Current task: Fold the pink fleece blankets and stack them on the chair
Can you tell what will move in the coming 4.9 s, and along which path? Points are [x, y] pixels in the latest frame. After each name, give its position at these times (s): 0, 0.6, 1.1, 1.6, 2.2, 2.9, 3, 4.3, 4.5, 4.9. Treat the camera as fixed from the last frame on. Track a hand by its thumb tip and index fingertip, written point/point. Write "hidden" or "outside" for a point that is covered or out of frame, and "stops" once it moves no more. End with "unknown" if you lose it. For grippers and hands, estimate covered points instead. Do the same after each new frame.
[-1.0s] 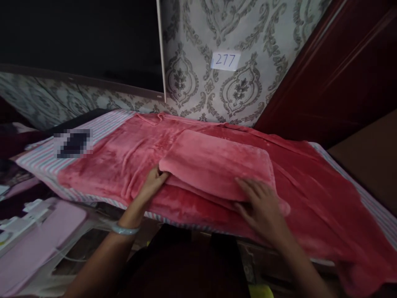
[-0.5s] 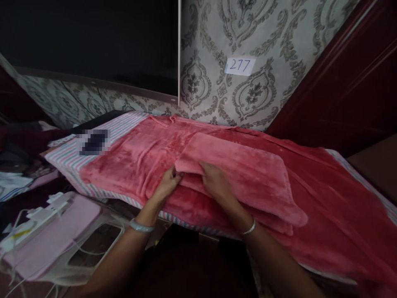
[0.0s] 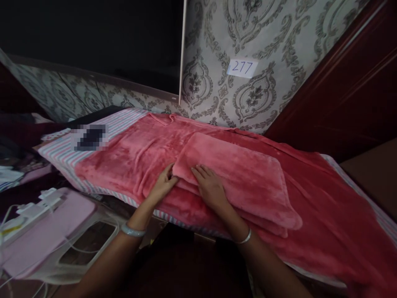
folded pink fleece blanket: [233, 175] [234, 175] [232, 177] [222, 169] [232, 175] [231, 175] [232, 175] [226, 173] stops
right hand: [201, 184]/[190, 171] [197, 185]/[188, 172] [199, 187]/[190, 174] [266, 212]/[269, 196] [222, 185]/[215, 171] [222, 198]/[216, 179] [224, 195]/[215, 177] [249, 166]/[251, 154] [241, 149]/[243, 141] [245, 153]/[245, 151]

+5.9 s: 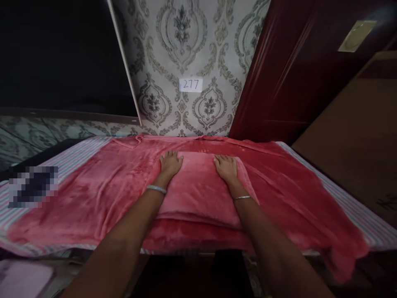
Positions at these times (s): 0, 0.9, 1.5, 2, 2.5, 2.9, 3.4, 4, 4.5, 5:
folded pink fleece blanket: [200, 185] [200, 185] [200, 186] [208, 176] [203, 192] [199, 198] [199, 200] [199, 194] [199, 196] [199, 198]
left hand: [182, 157]/[178, 152] [191, 196]/[189, 178] [150, 210]/[160, 194] [139, 174]/[145, 160] [153, 139]/[152, 140] [187, 160]/[186, 154] [185, 162]/[183, 158] [184, 160]/[180, 157] [203, 165]/[199, 157] [182, 158]/[178, 157]
right hand: [215, 159]/[215, 156] [209, 192]/[208, 177] [246, 223]/[238, 200] [273, 188]/[267, 171] [254, 144]/[257, 136] [214, 159]/[214, 155] [215, 162]/[215, 160] [216, 161]/[216, 158] [212, 162]/[213, 160] [224, 160]/[223, 161]

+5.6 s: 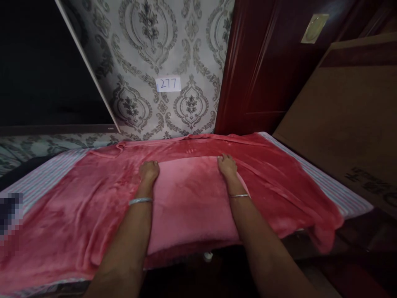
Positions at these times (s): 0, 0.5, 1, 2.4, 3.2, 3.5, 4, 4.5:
folded pink fleece blanket: [192, 200] [188, 203] [189, 202] [190, 184] stops
left hand: [154, 163]/[154, 166] [153, 160]/[153, 166] [152, 162]/[153, 161] [169, 175]/[165, 162] [171, 167]/[165, 158] [171, 168]/[166, 158] [171, 166]/[165, 158] [191, 187]/[188, 172]
right hand: [219, 157]/[222, 155] [223, 156]/[224, 158] [222, 153]/[221, 156] [209, 167]/[208, 155] [206, 159]/[208, 154] [206, 159]/[207, 155] [206, 159]/[207, 154] [205, 175]/[204, 165]

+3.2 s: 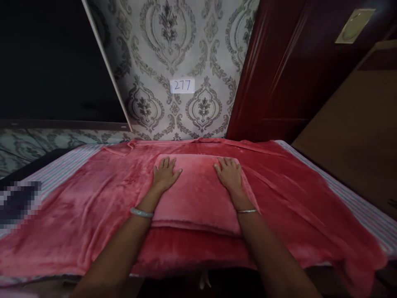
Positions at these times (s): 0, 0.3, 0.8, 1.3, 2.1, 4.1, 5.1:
left hand: [180, 169]/[175, 159] [180, 170]/[175, 159] [180, 168]/[175, 159] [198, 193]/[197, 176] [228, 223]/[232, 211] [242, 226]/[249, 217] [144, 208]/[144, 203]
right hand: [217, 165]/[219, 159] [217, 165]/[218, 160] [217, 165]/[219, 159] [215, 182]/[214, 171] [258, 216]/[265, 221] unknown

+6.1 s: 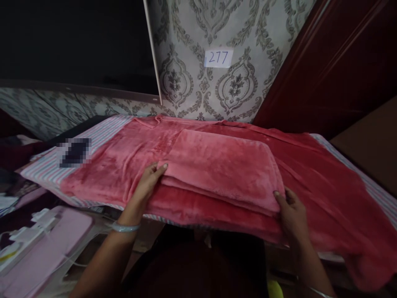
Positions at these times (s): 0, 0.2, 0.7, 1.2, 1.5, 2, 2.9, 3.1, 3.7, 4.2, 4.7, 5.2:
right hand: [274, 190]/[272, 185] [274, 190]/[272, 185] [274, 190]/[272, 186] [275, 190]/[273, 186] [264, 173]/[269, 160] [237, 153]/[242, 144] [238, 151]/[241, 143] [237, 142]/[240, 136] [240, 147]/[242, 141] [240, 148]/[243, 142] [240, 147]/[243, 141] [245, 148]/[244, 141]

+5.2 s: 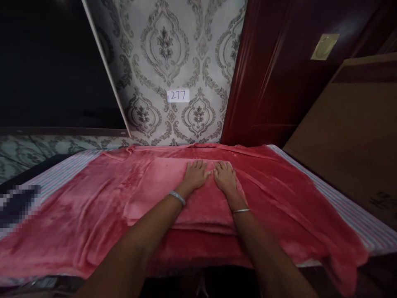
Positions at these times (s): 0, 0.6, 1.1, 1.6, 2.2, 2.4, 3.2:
left hand: [208, 172]/[205, 164] [171, 168]/[167, 161] [170, 168]/[167, 161] [172, 168]/[169, 163] [177, 200]/[174, 185] [152, 211]/[153, 193] [140, 218]/[146, 201]
right hand: [216, 170]/[214, 163] [202, 173]/[204, 163] [199, 180]/[199, 170] [211, 170]/[213, 163] [212, 170]/[214, 163] [213, 170]/[214, 163] [235, 231]/[226, 200]

